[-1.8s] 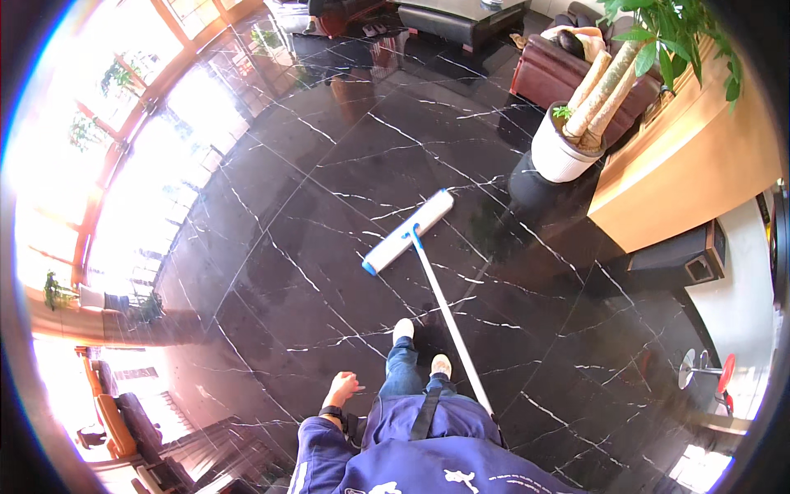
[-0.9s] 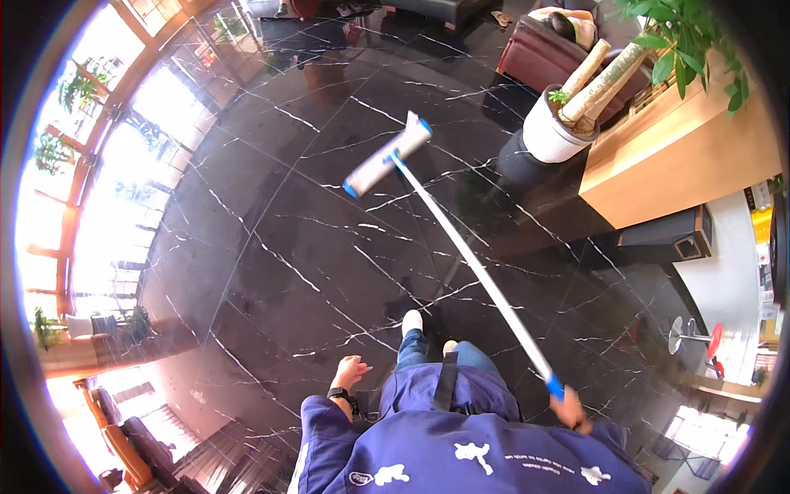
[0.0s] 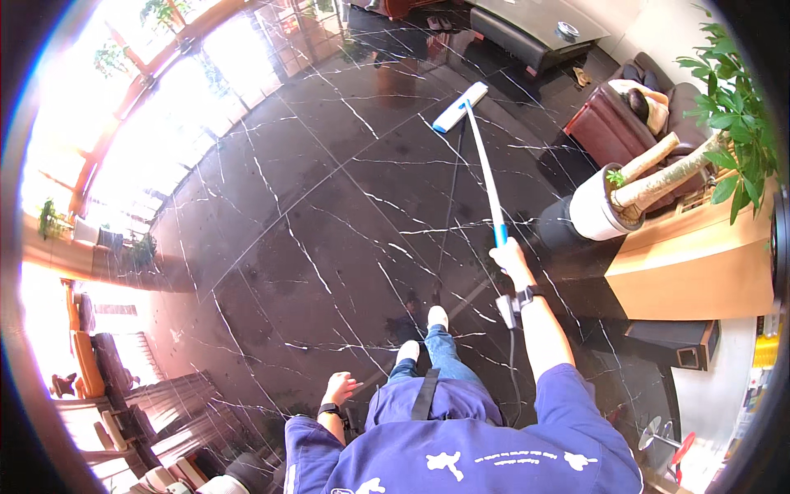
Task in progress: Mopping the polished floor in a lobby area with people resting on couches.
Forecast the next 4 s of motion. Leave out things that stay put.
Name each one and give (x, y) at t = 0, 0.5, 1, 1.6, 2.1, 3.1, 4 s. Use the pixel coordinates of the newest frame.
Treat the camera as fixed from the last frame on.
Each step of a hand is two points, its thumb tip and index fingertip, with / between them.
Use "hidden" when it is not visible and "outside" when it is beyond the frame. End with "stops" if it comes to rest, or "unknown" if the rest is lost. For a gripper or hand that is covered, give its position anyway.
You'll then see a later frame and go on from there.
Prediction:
white and blue flat mop: (486, 173) (462, 292) (414, 248) (467, 384) (431, 399) (404, 436) (351, 441)
left hand: (348, 375)/(351, 375) (381, 344)/(382, 346) (439, 314)/(437, 321) (493, 375)/(498, 382) (460, 375)/(457, 379) (441, 411)/(440, 410) (410, 471)/(410, 468)
right hand: (494, 258)/(505, 254) (528, 479)/(531, 468) (450, 365)/(459, 350) outside outside outside outside

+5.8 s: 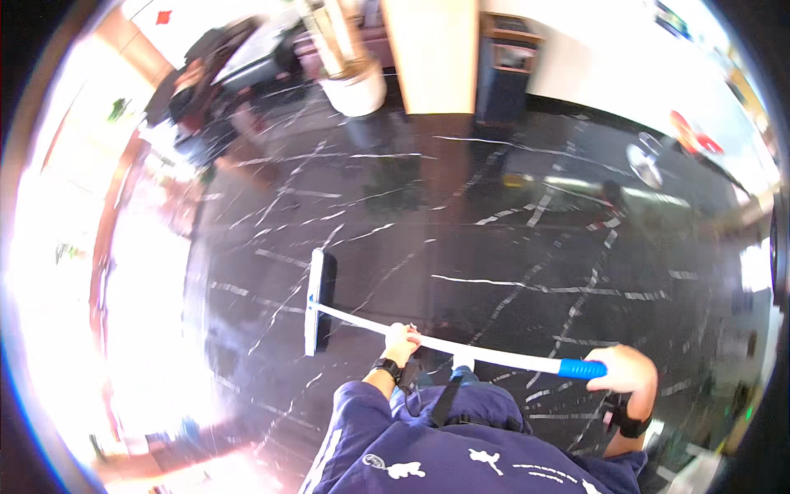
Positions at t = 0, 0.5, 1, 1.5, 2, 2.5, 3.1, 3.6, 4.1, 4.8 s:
white and blue flat mop: (417, 338) (273, 286) (318, 250) (294, 220) (330, 229) (335, 232) (331, 228) (349, 216) (387, 246) (375, 233)
left hand: (415, 334)/(417, 331) (323, 287)/(325, 292) (360, 251)/(368, 258) (352, 234)/(355, 240) (369, 237)/(369, 246) (388, 249)/(385, 254) (385, 248)/(367, 248) (391, 252)/(393, 253) (423, 267)/(408, 263) (407, 261)/(390, 255)
right hand: (590, 388)/(588, 367) (347, 306)/(354, 295) (424, 288)/(437, 273) (359, 266)/(373, 260) (396, 321)/(418, 316) (406, 321)/(422, 321) (397, 318)/(407, 321) (390, 312)/(401, 317) (437, 420)/(449, 419) (410, 356)/(420, 355)

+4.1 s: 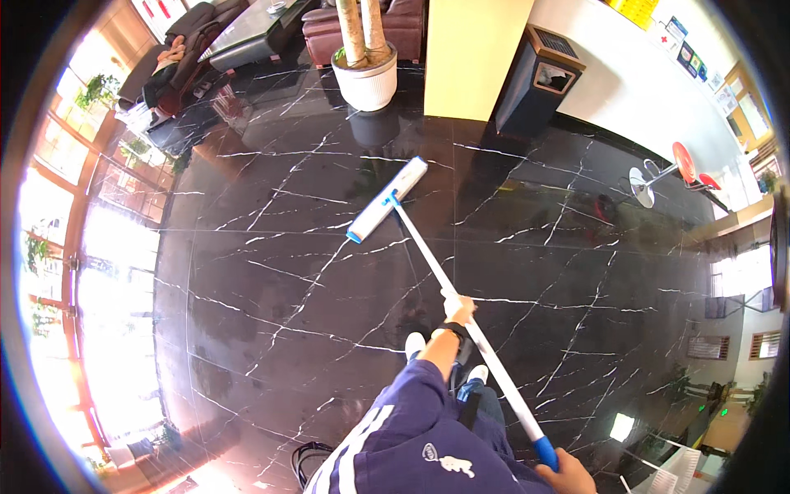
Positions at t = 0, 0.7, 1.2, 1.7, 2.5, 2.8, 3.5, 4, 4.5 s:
white and blue flat mop: (446, 285) (425, 267) (456, 298) (513, 350) (319, 369) (327, 426) (407, 334) (607, 229) (653, 222)
left hand: (466, 297)/(446, 291) (451, 292)/(429, 284) (474, 315)/(447, 303) (521, 350)/(515, 349) (338, 350)/(341, 354) (348, 401)/(347, 404) (418, 308)/(419, 310) (635, 241)/(625, 249) (642, 236)/(640, 239)
right hand: (546, 465)/(551, 461) (485, 403)/(492, 399) (533, 436)/(540, 428) (596, 486)/(602, 472) (469, 395)/(472, 385) (439, 399)/(422, 388) (557, 206)/(561, 212) (759, 276)/(756, 283) (763, 289)/(757, 292)

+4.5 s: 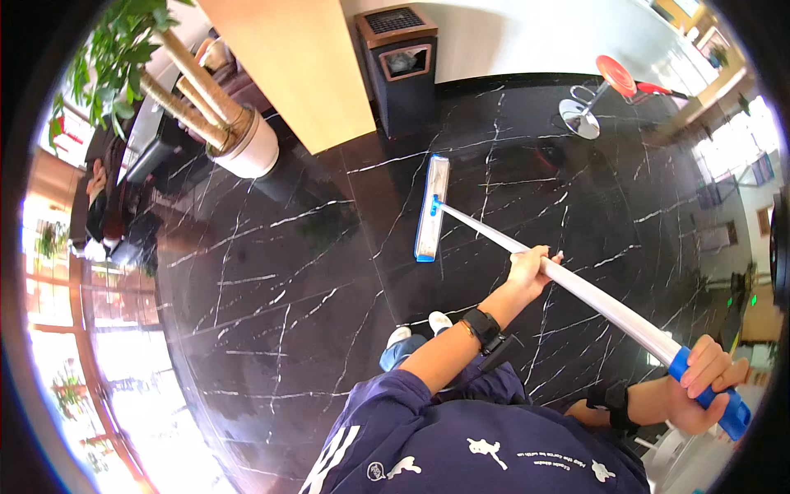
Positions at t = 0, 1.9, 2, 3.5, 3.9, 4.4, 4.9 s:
white and blue flat mop: (537, 261) outside outside outside outside outside outside
left hand: (552, 248)/(549, 254) outside outside (468, 476)/(467, 470) (465, 459)/(464, 453) (466, 457)/(468, 453) (479, 458)/(475, 455)
right hand: (727, 395)/(721, 384) outside outside outside outside outside outside

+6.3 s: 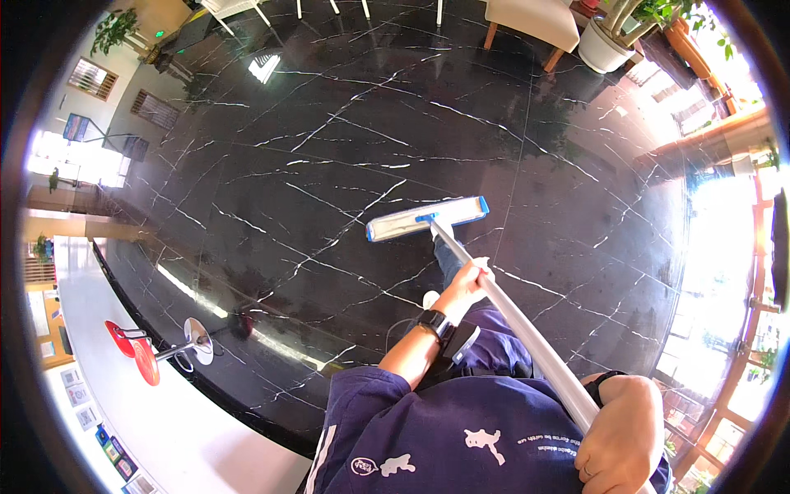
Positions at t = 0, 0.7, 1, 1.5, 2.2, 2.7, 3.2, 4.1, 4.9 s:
white and blue flat mop: (496, 294) (480, 112) (475, 38) (477, 3) (396, 31) (320, 72) (287, 52) (244, 27) (278, 12)
left hand: (483, 259)/(486, 264) (482, 138)/(483, 139) (483, 92)/(478, 96) (480, 62)/(476, 63) (420, 102)/(404, 97) (374, 122)/(360, 114) (336, 107)/(335, 111) (295, 78)/(291, 75) (299, 70)/(298, 68)
right hand: outside/(628, 482) (680, 132)/(665, 126) outside unknown

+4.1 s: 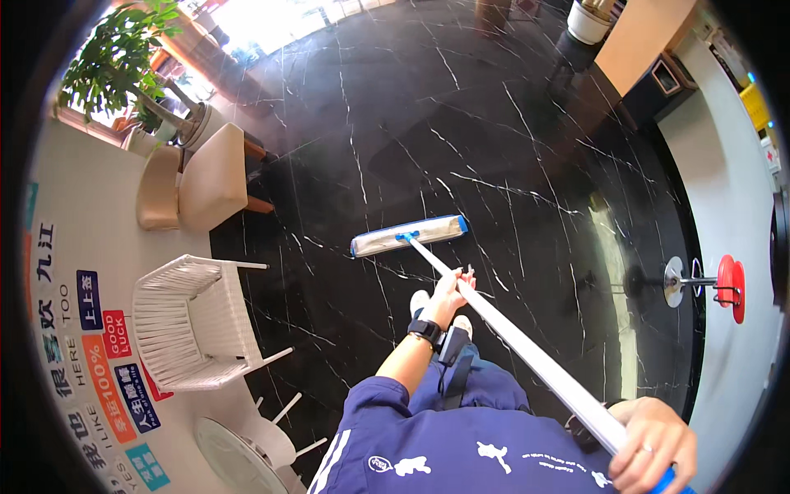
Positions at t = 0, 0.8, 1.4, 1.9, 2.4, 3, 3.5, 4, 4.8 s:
white and blue flat mop: (484, 308) (429, 272) (389, 200) (368, 97) (358, 82) (338, 63) (389, 67) (378, 46) outside
left hand: (464, 268)/(465, 273) (456, 262)/(455, 262) (429, 214)/(425, 213) (413, 146)/(408, 144) (406, 129)/(403, 128) (390, 104)/(388, 103) (379, 64)/(376, 63) (362, 51)/(360, 50) (366, 28)/(365, 28)
right hand: outside outside (328, 305)/(405, 302) outside outside outside unknown

